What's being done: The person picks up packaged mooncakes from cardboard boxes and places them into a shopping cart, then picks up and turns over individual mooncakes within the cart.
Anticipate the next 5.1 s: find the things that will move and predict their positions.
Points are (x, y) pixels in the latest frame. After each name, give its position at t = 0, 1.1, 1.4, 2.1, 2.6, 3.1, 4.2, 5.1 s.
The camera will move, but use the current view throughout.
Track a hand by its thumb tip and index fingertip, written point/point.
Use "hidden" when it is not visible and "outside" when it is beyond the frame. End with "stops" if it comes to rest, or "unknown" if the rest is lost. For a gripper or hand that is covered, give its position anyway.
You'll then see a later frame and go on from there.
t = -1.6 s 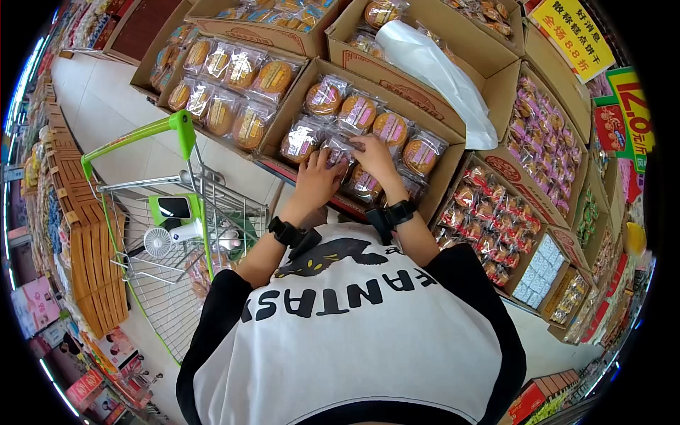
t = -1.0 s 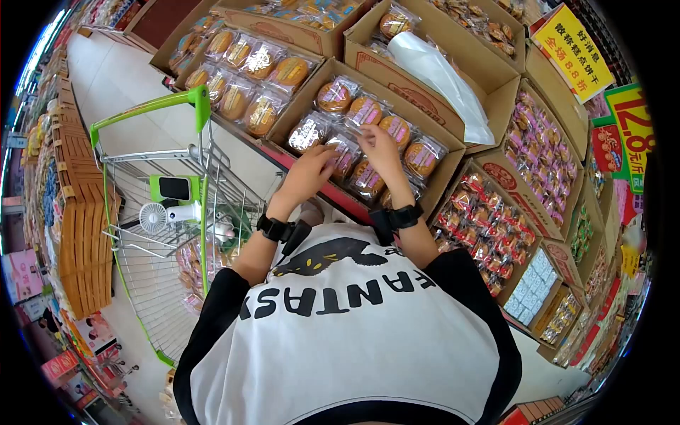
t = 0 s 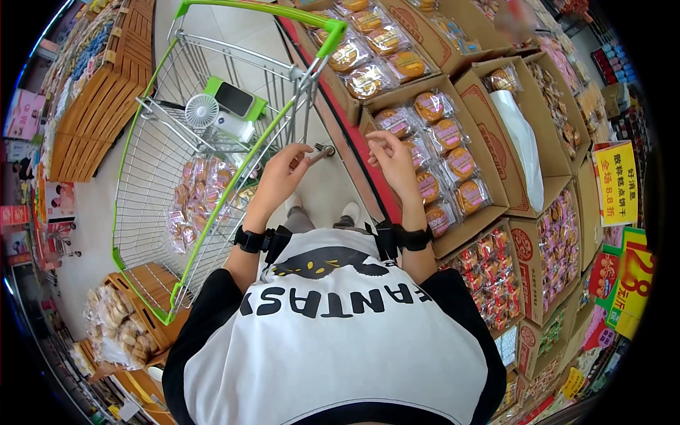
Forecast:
wrapped mooncake with pink label: hidden hidden hidden hidden (206, 187) (206, 184) (160, 172) (288, 156)
left hand: (307, 158)/(309, 150) (141, 189)/(145, 185) (165, 192)/(171, 192) (201, 188)/(202, 187) (215, 186)/(216, 186) (209, 182)/(208, 180) (137, 183)/(138, 181) (238, 156)/(239, 150)
right hand: (372, 141)/(369, 136) (156, 187)/(159, 189) (178, 180)/(182, 182) (206, 180)/(211, 182) (208, 182)/(212, 186) (201, 179)/(205, 182) (190, 203)/(203, 198) (328, 178)/(312, 142)

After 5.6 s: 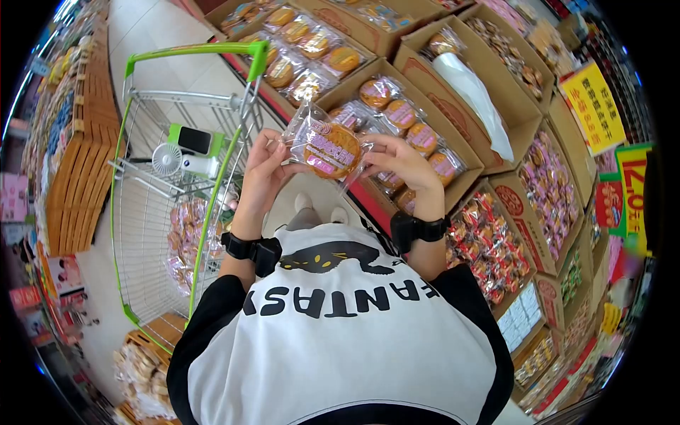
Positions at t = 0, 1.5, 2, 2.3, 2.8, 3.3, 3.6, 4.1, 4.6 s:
wrapped mooncake with pink label: (328, 148) (422, 149) (421, 155) (405, 161) (393, 169) (393, 166) (392, 167) stops
left hand: (284, 141)/(284, 140) (399, 139)/(402, 136) (393, 173)/(396, 165) (372, 149)/(377, 143) (370, 158)/(375, 153) (368, 157)/(373, 152) unknown
right hand: (365, 155)/(355, 144) (430, 161)/(433, 152) (432, 156)/(440, 147) (415, 156)/(422, 144) (401, 165)/(409, 156) (405, 164)/(414, 151) (398, 171)/(410, 154) (398, 160)/(410, 144) (388, 158)/(402, 140)

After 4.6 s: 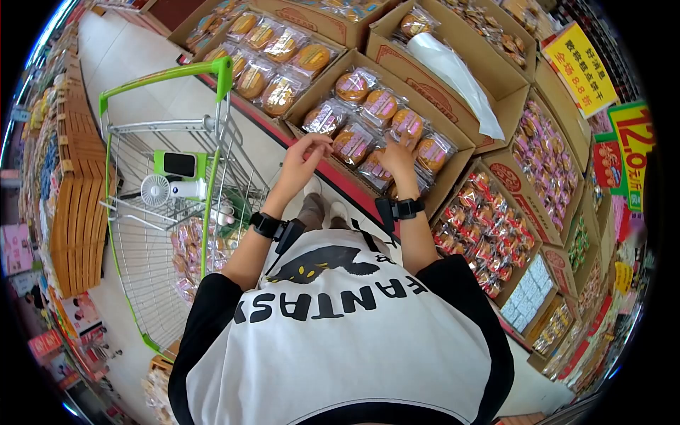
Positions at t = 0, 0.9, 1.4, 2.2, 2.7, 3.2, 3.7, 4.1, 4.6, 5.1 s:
wrapped mooncake with pink label: hidden hidden hidden hidden hidden (203, 253) (208, 251) (193, 254) (177, 257) (144, 270)
left hand: (323, 146)/(331, 140) (193, 204)/(199, 194) (135, 262)/(137, 253) (150, 267)/(153, 263) (186, 257)/(191, 257) (201, 252)/(203, 251) (208, 247)/(209, 244) (207, 250)/(209, 250) (199, 257)/(200, 254) (156, 287)/(155, 277)
right hand: (375, 152)/(386, 131) (218, 185)/(214, 181) (172, 263)/(172, 262) (169, 266)/(174, 261) (191, 256)/(197, 253) (201, 252)/(206, 251) (200, 251)/(205, 252) (184, 254)/(189, 254) (172, 261)/(175, 259) (154, 277)/(152, 272)

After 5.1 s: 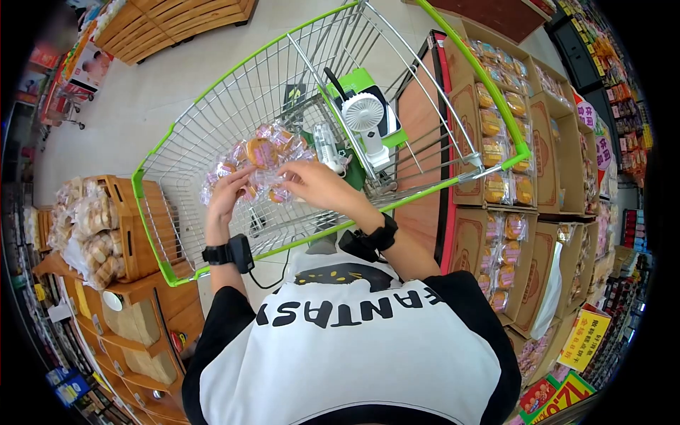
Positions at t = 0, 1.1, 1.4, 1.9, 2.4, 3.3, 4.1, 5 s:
wrapped mooncake with pink label: (263, 154) (479, 244) (505, 270) (505, 306) (489, 320) (477, 315) (477, 313) (486, 321)
left hand: (247, 178)/(254, 166) (450, 250)/(455, 222) (490, 252)/(489, 248) (506, 288)/(502, 288) (492, 304)/(494, 301) (485, 297)/(488, 298) (484, 297)/(487, 298) (490, 298)/(492, 300)
right hand: (287, 187)/(284, 175) (479, 255)/(481, 228) (499, 287)/(502, 268) (501, 308)/(507, 298) (486, 319)/(493, 313) (478, 320)/(487, 322) (475, 315)/(486, 314) (552, 360)/(557, 355)

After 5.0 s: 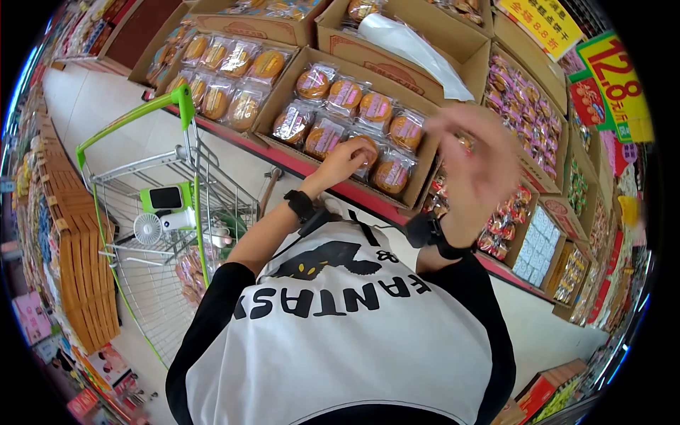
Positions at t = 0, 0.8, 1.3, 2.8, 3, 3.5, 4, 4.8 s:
wrapped mooncake with pink label: hidden hidden hidden (208, 293) (205, 284) (206, 277) (190, 285) (149, 298)
left hand: (366, 155)/(374, 150) (240, 196)/(245, 186) (190, 253)/(189, 240) (197, 290)/(202, 285) (198, 283)/(203, 278) (203, 280)/(205, 277) (193, 283)/(193, 282) (155, 310)/(150, 299)
right hand: (448, 133)/(447, 112) (502, 400)/outside outside (193, 288)/(198, 284) (205, 280)/(208, 276) (208, 278)/(210, 276) (191, 289)/(194, 286) (163, 311)/(162, 308)

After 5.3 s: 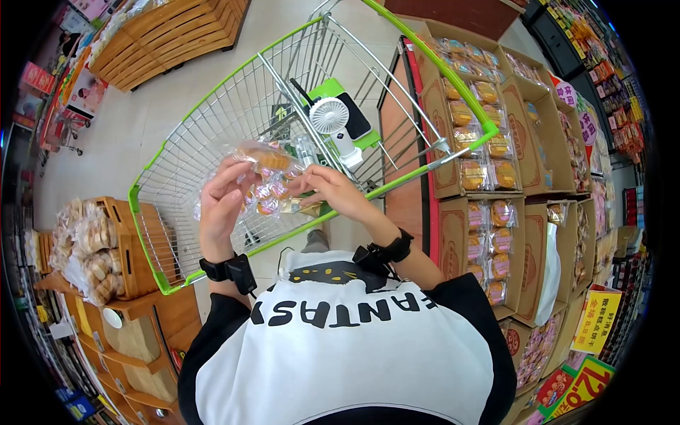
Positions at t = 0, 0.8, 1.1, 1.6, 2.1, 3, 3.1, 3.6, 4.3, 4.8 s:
wrapped mooncake with pink label: (268, 168) (424, 234) (470, 234) (495, 231) (508, 224) (514, 216) stops
left hand: (238, 192)/(249, 162) (371, 230)/(388, 216) (455, 217)/(456, 178) (481, 219)/(484, 211) (490, 223)/(498, 215) (495, 224)/(506, 220) (494, 224)/(507, 219) (492, 223)/(504, 216) (488, 220)/(502, 215) (499, 224)/(507, 222)
right hand: (307, 173)/(300, 183) (431, 236)/(422, 211) (470, 257)/(466, 216) (494, 242)/(492, 225) (510, 230)/(507, 224) (504, 218)/(506, 218) (502, 217)/(504, 217) (507, 226)/(514, 227) (502, 226)/(511, 216) (505, 229)/(508, 224)

